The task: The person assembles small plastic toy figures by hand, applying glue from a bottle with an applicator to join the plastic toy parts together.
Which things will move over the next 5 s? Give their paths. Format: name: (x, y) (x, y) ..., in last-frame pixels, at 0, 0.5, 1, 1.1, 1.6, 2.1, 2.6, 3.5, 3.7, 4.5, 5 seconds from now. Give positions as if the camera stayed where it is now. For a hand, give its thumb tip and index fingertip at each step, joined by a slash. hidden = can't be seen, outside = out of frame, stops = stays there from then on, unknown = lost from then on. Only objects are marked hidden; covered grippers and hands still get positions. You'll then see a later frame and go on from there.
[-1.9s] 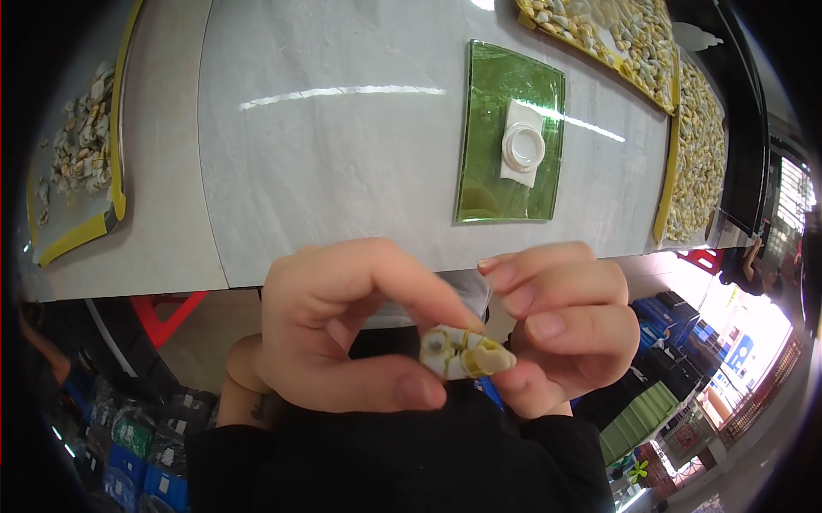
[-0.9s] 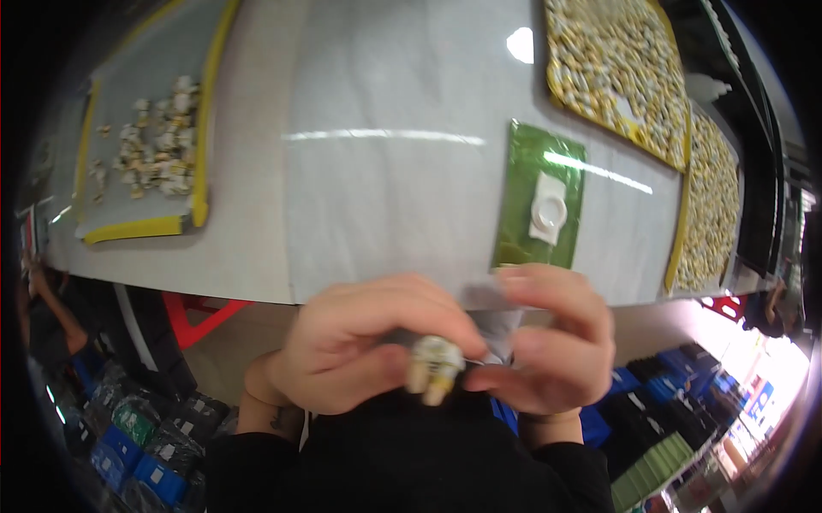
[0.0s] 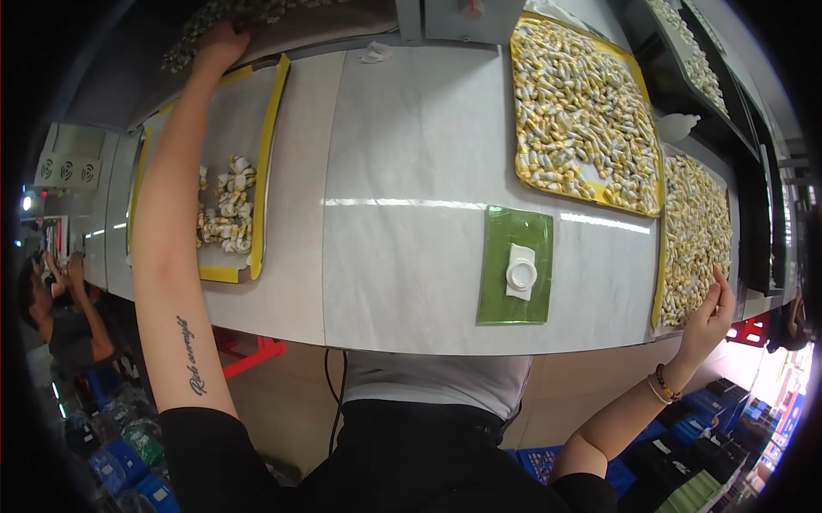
white and gold toy torso: hidden (213, 76) (419, 379) (425, 373) (440, 379) (441, 387) (441, 399) (439, 385) (437, 383) (437, 382) (434, 376)
small white and gold toy arm: hidden (630, 318) (546, 281) (545, 280) (539, 277) hidden hidden hidden hidden hidden hidden
small white and gold toy arm: hidden hidden hidden hidden hidden hidden hidden (552, 284) (547, 283) (536, 274) (536, 275)
left hand: (253, 24)/(241, 13) (206, 77)/(226, 59) (409, 401)/(447, 375) (411, 394)/(451, 365) (424, 391)/(459, 364) (423, 398)/(460, 375) (422, 410)/(457, 387) (420, 391)/(450, 376) (418, 390)/(446, 377) (422, 395)/(452, 374) (416, 379)/(449, 370)
right hand: (718, 281)/(721, 268) (631, 321)/(642, 310) (570, 290)/(562, 272) (568, 291)/(555, 275) (560, 284)/(552, 274) (665, 263)/(672, 253) (650, 212)/(654, 200) (567, 296)/(559, 274) (564, 294)/(552, 272) (553, 276)/(546, 269) (556, 277)/(547, 271)

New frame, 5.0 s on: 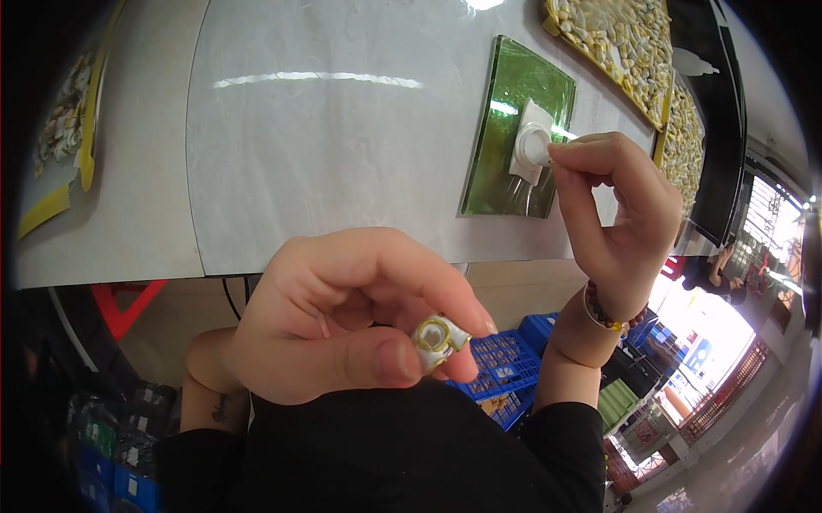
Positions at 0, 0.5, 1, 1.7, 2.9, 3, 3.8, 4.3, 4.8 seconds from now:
white and gold toy torso: (438, 341) (454, 339) (473, 334) (478, 334) (484, 332) (483, 331) (466, 352) (460, 362) (456, 356)
small white and gold toy arm: (546, 158) (551, 358) (521, 353) (505, 345) (511, 334) (511, 333) (475, 376) (475, 388) (473, 383)
left hand: (423, 370)/(449, 314) (428, 368)/(468, 314) (441, 353)/(463, 314) (453, 355)/(465, 320) (487, 319)/(503, 326) (488, 318)/(504, 325) (432, 358)/(488, 340) (443, 367)/(470, 358) unknown
right hand: (572, 167)/(570, 157) (532, 343)/(594, 342) (508, 366)/(562, 348) (491, 336)/(543, 342) (680, 211)/(684, 207) (675, 210)/(679, 206) (630, 218)/(628, 187) (578, 185)/(580, 161) (569, 187)/(577, 174)

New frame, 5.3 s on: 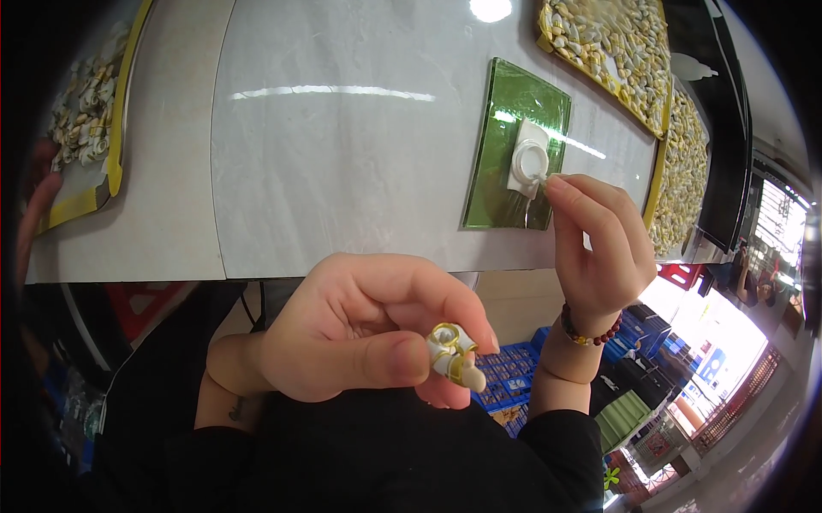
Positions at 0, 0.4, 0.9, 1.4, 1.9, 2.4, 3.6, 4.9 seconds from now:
white and gold toy torso: (448, 348) (442, 347) (462, 378) (465, 380) (470, 399) (474, 411) (458, 354) (490, 350)
small white and gold toy arm: (466, 372) (467, 379) (489, 407) (493, 406) (499, 411) (501, 419) (498, 369) (498, 381)
small white and gold toy arm: (539, 183) (591, 232) (511, 379) (512, 380) (511, 390) (510, 396) (498, 343) (476, 365)
left hand: (430, 353)/(465, 341) (435, 373)/(457, 315) (456, 406)/(475, 341) (454, 408)/(475, 349) (472, 413)/(477, 367) (479, 420)/(474, 376) (459, 422)/(452, 323) (455, 358)/(520, 316)
right hand: (563, 199)/(566, 184) (572, 239)/(598, 235) (496, 379)/(536, 371) (501, 377)/(539, 374) (501, 417)/(524, 386) (502, 419)/(515, 382) (484, 382)/(523, 337) (458, 312)/(514, 293)

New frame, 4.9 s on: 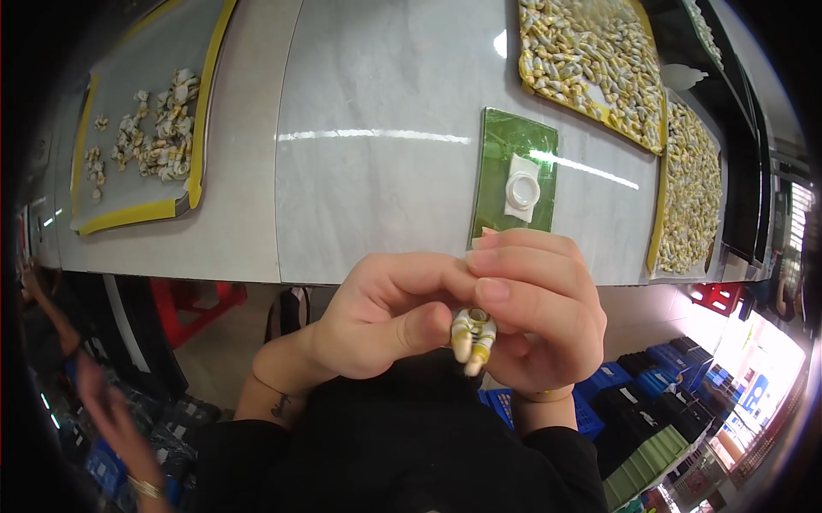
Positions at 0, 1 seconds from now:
white and gold toy torso: (473, 328) (692, 341)
left hand: (436, 322)/(501, 306) (607, 341)/(613, 307)
right hand: (456, 307)/(481, 278) (677, 358)/(711, 320)

